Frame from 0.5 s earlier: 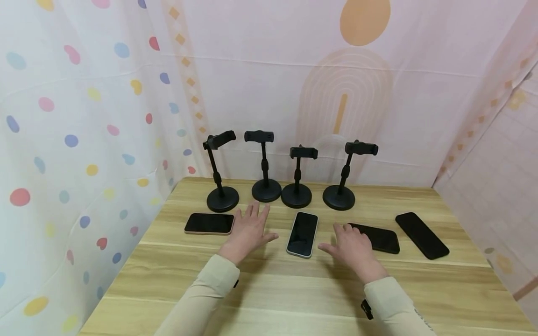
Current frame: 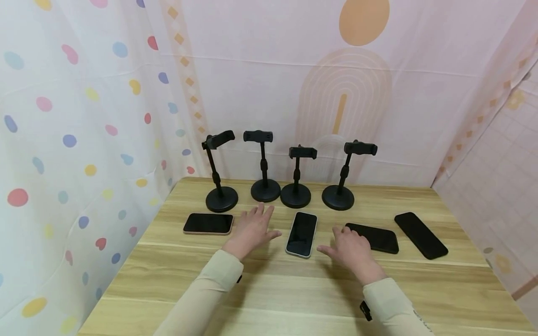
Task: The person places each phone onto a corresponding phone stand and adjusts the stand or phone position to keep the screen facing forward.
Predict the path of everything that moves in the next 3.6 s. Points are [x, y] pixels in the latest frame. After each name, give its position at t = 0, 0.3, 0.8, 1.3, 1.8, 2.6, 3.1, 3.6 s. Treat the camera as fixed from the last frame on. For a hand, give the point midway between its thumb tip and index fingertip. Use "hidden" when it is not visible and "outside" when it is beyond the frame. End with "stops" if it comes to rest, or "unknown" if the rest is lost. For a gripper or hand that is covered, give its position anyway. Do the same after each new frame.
left hand: [265, 218] [267, 218] [269, 212] [272, 200] [278, 185] [283, 155] [288, 153] [288, 154]
right hand: [314, 238] [314, 240] [317, 254] [317, 258] stops

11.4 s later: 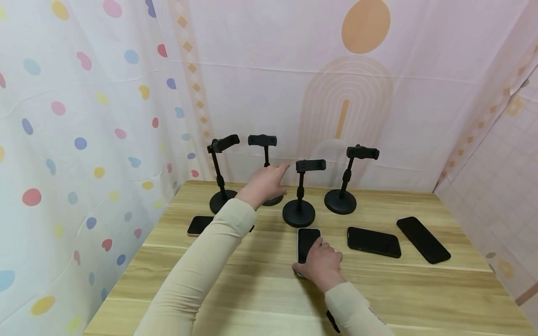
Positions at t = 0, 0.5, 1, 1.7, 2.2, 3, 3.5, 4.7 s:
white-edged smartphone: [308, 250] [314, 251] [316, 251] [316, 253] [316, 253] [320, 238] [321, 226] [318, 196]
left hand: [276, 178] [275, 180] [273, 181] [273, 182] [274, 179] [278, 173] [283, 169] [288, 167]
right hand: [295, 251] [307, 265] [310, 262] [311, 266] [311, 265] [314, 251] [312, 237] [305, 206]

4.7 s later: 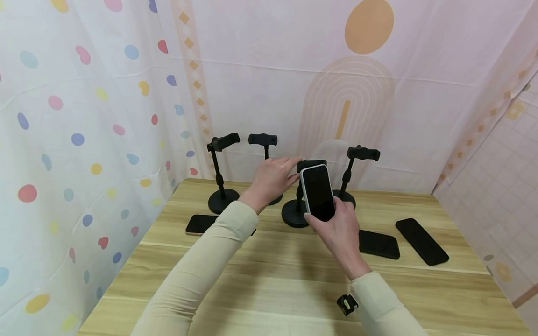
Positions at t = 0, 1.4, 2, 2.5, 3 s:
white-edged smartphone: [319, 196] [313, 170] stops
right hand: [305, 206] [294, 184] stops

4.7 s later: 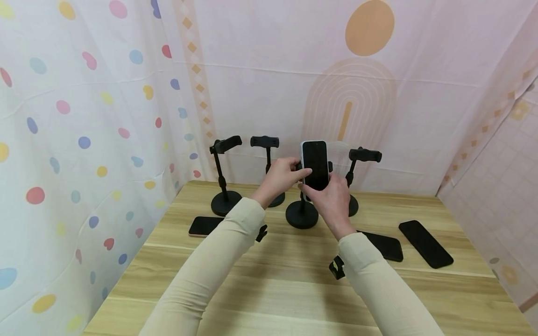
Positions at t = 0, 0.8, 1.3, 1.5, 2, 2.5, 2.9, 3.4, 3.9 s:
right hand: [298, 182] [307, 169] [305, 168] [306, 169] [304, 171] stops

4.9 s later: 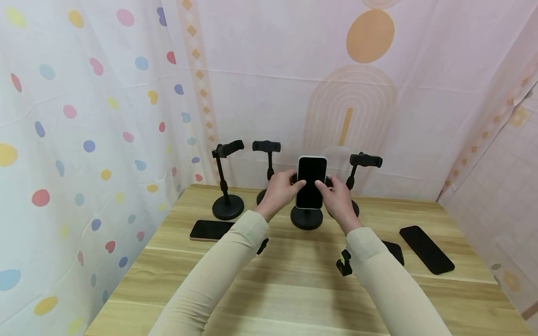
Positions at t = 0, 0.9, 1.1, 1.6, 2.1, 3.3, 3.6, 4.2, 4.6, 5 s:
left hand: [291, 182] [291, 181] [290, 180] [287, 188] [280, 199] [263, 228] [261, 235] stops
right hand: [306, 179] [306, 180] [305, 180] [306, 186] [319, 189] [358, 179] [363, 166] [346, 160] [346, 162] [352, 163]

